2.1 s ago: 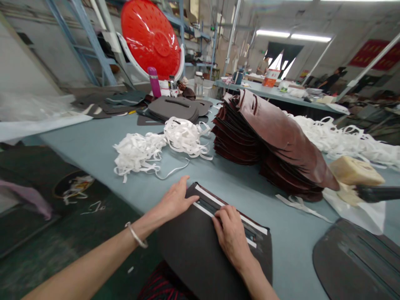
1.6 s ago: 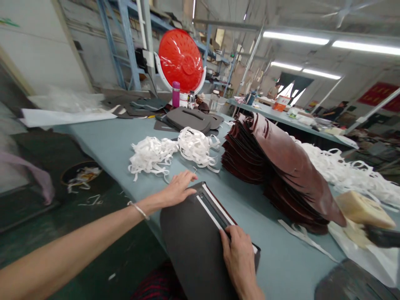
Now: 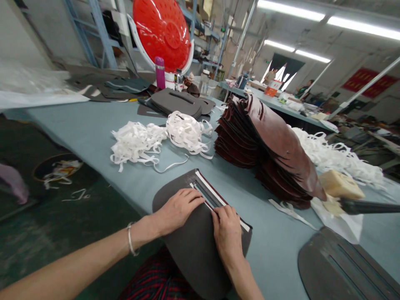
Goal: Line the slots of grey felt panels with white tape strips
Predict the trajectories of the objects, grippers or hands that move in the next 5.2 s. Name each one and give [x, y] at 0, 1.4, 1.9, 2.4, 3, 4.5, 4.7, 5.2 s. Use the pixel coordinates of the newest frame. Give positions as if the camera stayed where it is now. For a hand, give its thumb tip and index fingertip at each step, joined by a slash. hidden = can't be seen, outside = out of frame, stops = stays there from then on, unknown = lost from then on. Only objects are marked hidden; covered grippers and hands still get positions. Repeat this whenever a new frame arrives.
grey felt panel with slot: [201, 233] [200, 234] [201, 233] [201, 233] [200, 230] [212, 213] [214, 202] [214, 202]
white tape strip: [172, 166] [172, 166] [172, 166] [172, 166] [172, 166] [176, 163] [180, 185] [203, 211]
left hand: [194, 205]/[205, 201] [194, 209]/[209, 209] [196, 210]/[209, 204] [207, 221]/[214, 217] [217, 239]/[224, 232] [171, 175]/[176, 167] [169, 180]/[175, 181] [180, 204]/[181, 214]
right hand: [216, 211]/[214, 214] [238, 232]/[236, 232] [216, 212]/[209, 210] [226, 229]/[218, 225] [235, 246]/[226, 236] [208, 221]/[209, 212] [187, 193]/[182, 179] [225, 208]/[223, 213]

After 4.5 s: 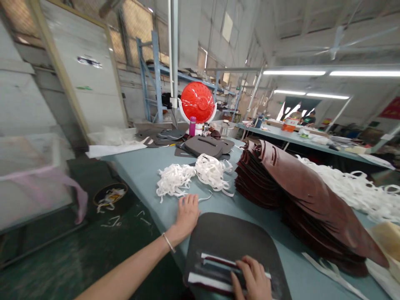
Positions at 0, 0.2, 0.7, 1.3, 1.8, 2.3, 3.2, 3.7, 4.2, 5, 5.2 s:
grey felt panel with slot: [234, 257] [236, 244] [236, 244] [236, 244] [236, 244] [236, 244] [236, 244] [241, 233] [240, 231] [240, 237] [240, 237]
white tape strip: [201, 199] [204, 221] [227, 250] [232, 253] [231, 257] [231, 258] [229, 255] [226, 239] [227, 239] [243, 261] [243, 261]
left hand: [199, 210]/[203, 203] [197, 215]/[202, 217] [207, 240]/[206, 250] [210, 227]/[208, 232] [204, 229]/[204, 233] [203, 229]/[203, 232] [212, 260]/[222, 243] [217, 237]/[223, 227] [214, 227]/[217, 220] stops
right hand: [231, 264]/[232, 254] [212, 230]/[208, 215] [248, 252]/[246, 258] [263, 269]/[265, 283] [263, 281]/[263, 294] [263, 279]/[263, 293] [268, 287]/[267, 291] [245, 258]/[240, 257] [249, 252]/[246, 255] [217, 229]/[215, 224] [217, 229]/[215, 223]

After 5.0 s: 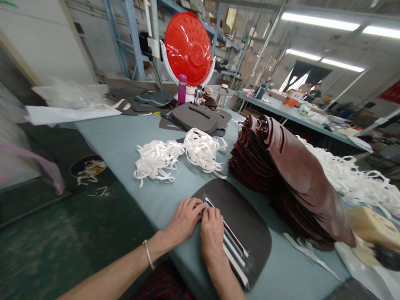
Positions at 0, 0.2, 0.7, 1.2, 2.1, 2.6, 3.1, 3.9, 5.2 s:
grey felt panel with slot: [230, 229] [231, 230] [232, 230] [233, 225] [237, 226] [242, 223] stops
white tape strip: [230, 247] [230, 248] [213, 225] [220, 232] [216, 225] [206, 186] [227, 257] [225, 235] [225, 235]
left hand: [200, 215]/[207, 208] [201, 215]/[207, 208] [201, 216]/[207, 208] [202, 217]/[205, 210] [239, 264]/[240, 265] [199, 163]/[199, 166] [234, 270]/[238, 270] [207, 206]/[206, 209] [206, 227]/[215, 216]
right hand: [206, 217]/[203, 211] [206, 217]/[204, 210] [228, 248]/[221, 237] [242, 264]/[237, 260] [256, 272]/[250, 263] unknown

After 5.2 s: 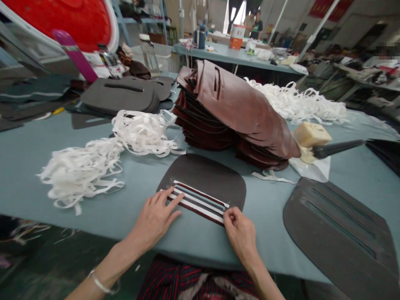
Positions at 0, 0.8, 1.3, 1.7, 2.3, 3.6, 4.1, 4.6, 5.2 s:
grey felt panel with slot: [201, 188] [201, 188] [201, 188] [199, 190] [198, 193] [196, 195] [197, 196] [196, 192] [204, 192]
white tape strip: [199, 204] [199, 201] [197, 200] [188, 197] [182, 196] [185, 199] [207, 213] [194, 204] [199, 204]
left hand: [177, 209]/[183, 194] [196, 222]/[198, 199] [215, 235]/[216, 209] [172, 202]/[177, 194] [169, 202]/[172, 195] [169, 202]/[176, 193] [170, 202]/[176, 192] [171, 202]/[179, 192] [173, 201]/[180, 194]
right hand: [228, 215]/[227, 220] [229, 214]/[228, 218] [230, 215]/[229, 211] [209, 199]/[205, 203] [196, 194]/[194, 197] [202, 208]/[194, 205] [182, 200]/[177, 196] [218, 223]/[211, 213] [226, 226]/[219, 221]

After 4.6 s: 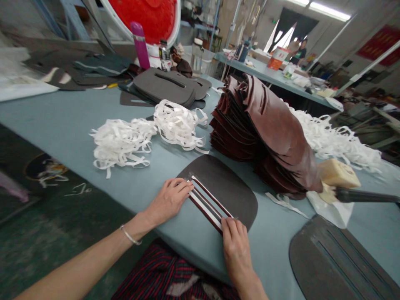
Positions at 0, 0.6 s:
right hand: [227, 230]/[221, 218] [235, 236]/[227, 228]

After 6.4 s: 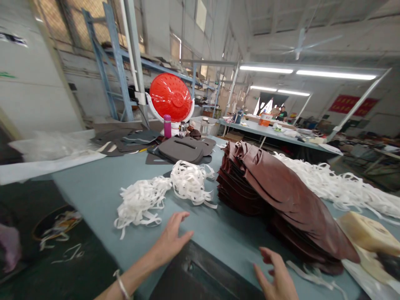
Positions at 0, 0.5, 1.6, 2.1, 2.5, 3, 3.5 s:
white tape strip: hidden [202, 209] outside [227, 293] [227, 282] [225, 279] [225, 279]
left hand: [189, 231]/[191, 217] [190, 198]/[199, 192] [196, 288]/outside [193, 258]/[189, 263] [192, 250]/[189, 256] [193, 250]/[188, 248] [196, 288]/[208, 264]
right hand: [248, 253]/[249, 242] [210, 217]/[207, 218] outside outside outside outside outside

